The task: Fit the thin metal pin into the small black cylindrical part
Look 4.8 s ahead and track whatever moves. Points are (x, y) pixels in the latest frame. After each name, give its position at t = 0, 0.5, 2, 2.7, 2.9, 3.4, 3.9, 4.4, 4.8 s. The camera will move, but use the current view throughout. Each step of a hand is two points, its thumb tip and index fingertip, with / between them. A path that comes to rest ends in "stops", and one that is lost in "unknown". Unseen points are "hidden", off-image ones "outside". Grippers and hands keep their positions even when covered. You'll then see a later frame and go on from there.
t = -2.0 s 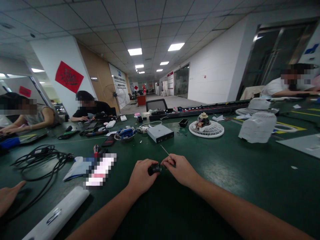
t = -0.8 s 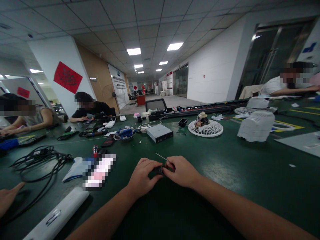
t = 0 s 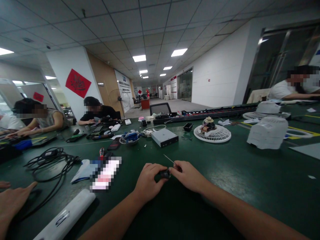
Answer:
black cylindrical part: (163, 175) (156, 170) (154, 171) (161, 176) (163, 177) (160, 177) (154, 169) (157, 173) (157, 172)
thin metal pin tool with dark handle: (174, 163) (172, 167) (168, 172) (171, 166) (170, 165) (171, 172) (173, 165) (172, 170) (173, 171)
left hand: (165, 179)/(168, 170) (160, 173)/(160, 165) (156, 173)/(158, 162) (166, 180)/(169, 170) (166, 180)/(170, 173) (167, 182)/(169, 172) (158, 172)/(158, 164) (159, 176)/(162, 168) (159, 175)/(161, 167)
right hand: (170, 168)/(176, 174) (173, 166)/(172, 169) (168, 177)/(167, 176) (169, 173)/(168, 173) (168, 176)/(168, 171) (166, 175)/(169, 177) (174, 165)/(171, 167) (173, 170)/(171, 173) (172, 174)/(174, 176)

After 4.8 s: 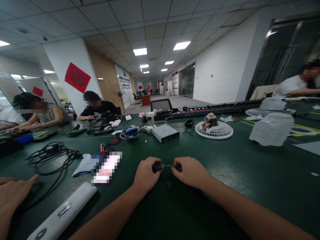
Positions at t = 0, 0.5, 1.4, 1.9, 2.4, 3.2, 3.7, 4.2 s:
black cylindrical part: (158, 167) (154, 162) (161, 171) (164, 171) (164, 167) (157, 166) (158, 167) (160, 169)
thin metal pin tool with dark handle: (174, 166) (170, 176) (170, 168) (172, 167) (173, 157) (174, 164) (175, 163) (175, 168)
left hand: (159, 170)/(162, 162) (157, 164)/(157, 157) (167, 175)/(168, 165) (168, 176)/(169, 167) (166, 173)/(167, 163) (159, 169)/(163, 162) (161, 170)/(164, 162) (161, 172)/(165, 164)
right hand: (173, 170)/(175, 171) (168, 179)/(171, 183) (171, 170)/(167, 170) (169, 171)/(171, 169) (171, 162)/(172, 163) (174, 165)/(172, 166) (175, 163)/(173, 165) (175, 167)/(175, 170)

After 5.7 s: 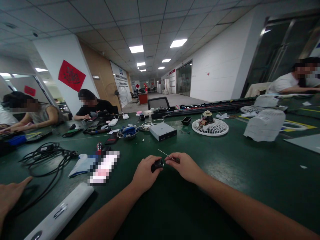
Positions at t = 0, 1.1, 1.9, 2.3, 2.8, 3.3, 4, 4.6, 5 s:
thin metal pin tool with dark handle: (170, 157) (169, 158) (169, 159) (172, 163) (171, 158) (170, 157) (168, 157) (171, 158) (173, 160)
right hand: (167, 162)/(165, 163) (165, 167)/(167, 169) (171, 160)/(165, 158) (171, 163)/(168, 165) (168, 162)/(170, 165) (168, 161)/(166, 161) (168, 158)/(168, 154) (172, 159)/(169, 159) (172, 162)/(171, 163)

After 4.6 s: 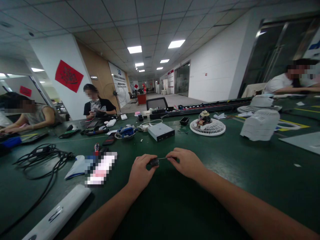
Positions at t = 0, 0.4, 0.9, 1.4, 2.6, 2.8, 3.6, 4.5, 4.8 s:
black cylindrical part: (154, 163) (154, 166) (153, 164) (152, 165) (158, 172) (158, 174) (154, 166) stops
thin metal pin tool with dark handle: (169, 158) (170, 160) (170, 161) (173, 159) (169, 157) (168, 160) (169, 165) (169, 167) (169, 167)
left hand: (156, 166)/(158, 158) (158, 169)/(160, 160) (155, 167)/(158, 159) (155, 169)/(157, 159) (165, 178)/(165, 168) (165, 179)/(167, 170) (157, 171)/(158, 163) (157, 171)/(160, 162) (157, 171)/(161, 162)
right hand: (170, 159)/(167, 159) (170, 162)/(169, 163) (170, 162)/(172, 165) (174, 177)/(179, 168) (165, 172)/(173, 168) (166, 173)/(174, 169) (170, 164)/(166, 166) (171, 165)/(168, 168) (172, 165)/(168, 169)

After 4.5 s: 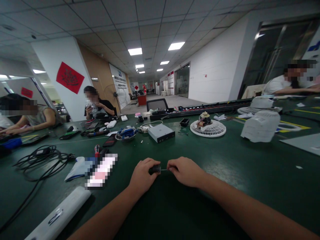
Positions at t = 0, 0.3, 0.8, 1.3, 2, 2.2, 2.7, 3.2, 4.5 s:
thin metal pin tool with dark handle: (170, 169) (169, 169) (168, 169) (170, 160) (168, 163) (168, 163) (170, 159) (168, 163) (169, 163)
left hand: (157, 172)/(160, 163) (157, 172)/(161, 164) (157, 172)/(162, 164) (156, 170)/(158, 162) (161, 171)/(162, 162) (160, 170)/(162, 160) (162, 174)/(163, 162) (164, 178)/(165, 166) (157, 170)/(157, 163)
right hand: (172, 167)/(168, 170) (172, 167)/(169, 171) (170, 168)/(167, 172) (168, 169)/(170, 164) (165, 167)/(161, 163) (165, 167)/(160, 164) (166, 165)/(165, 165) (164, 170)/(164, 168) (170, 164)/(168, 165)

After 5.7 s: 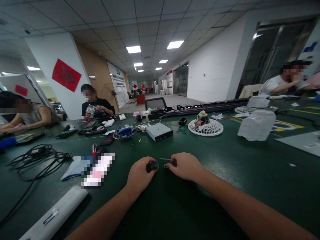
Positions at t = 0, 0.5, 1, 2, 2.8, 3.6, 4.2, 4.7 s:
black cylindrical part: (152, 166) (151, 166) (155, 168) (157, 172) (153, 167) (151, 165) (156, 169) (155, 168)
thin metal pin tool with dark handle: (170, 160) (166, 166) (167, 159) (165, 164) (169, 163) (171, 159) (168, 158) (167, 161)
left hand: (155, 170)/(156, 163) (154, 169)/(154, 162) (159, 173)/(159, 164) (162, 177)/(162, 166) (158, 171)/(157, 163) (155, 168)/(154, 162) (159, 174)/(159, 166) (159, 173)/(159, 164)
right hand: (169, 164)/(173, 166) (166, 170)/(166, 167) (164, 163)/(161, 163) (163, 170)/(164, 170) (169, 165)/(169, 167) (166, 170)/(169, 168) (164, 163)/(162, 165) (164, 166)/(165, 165)

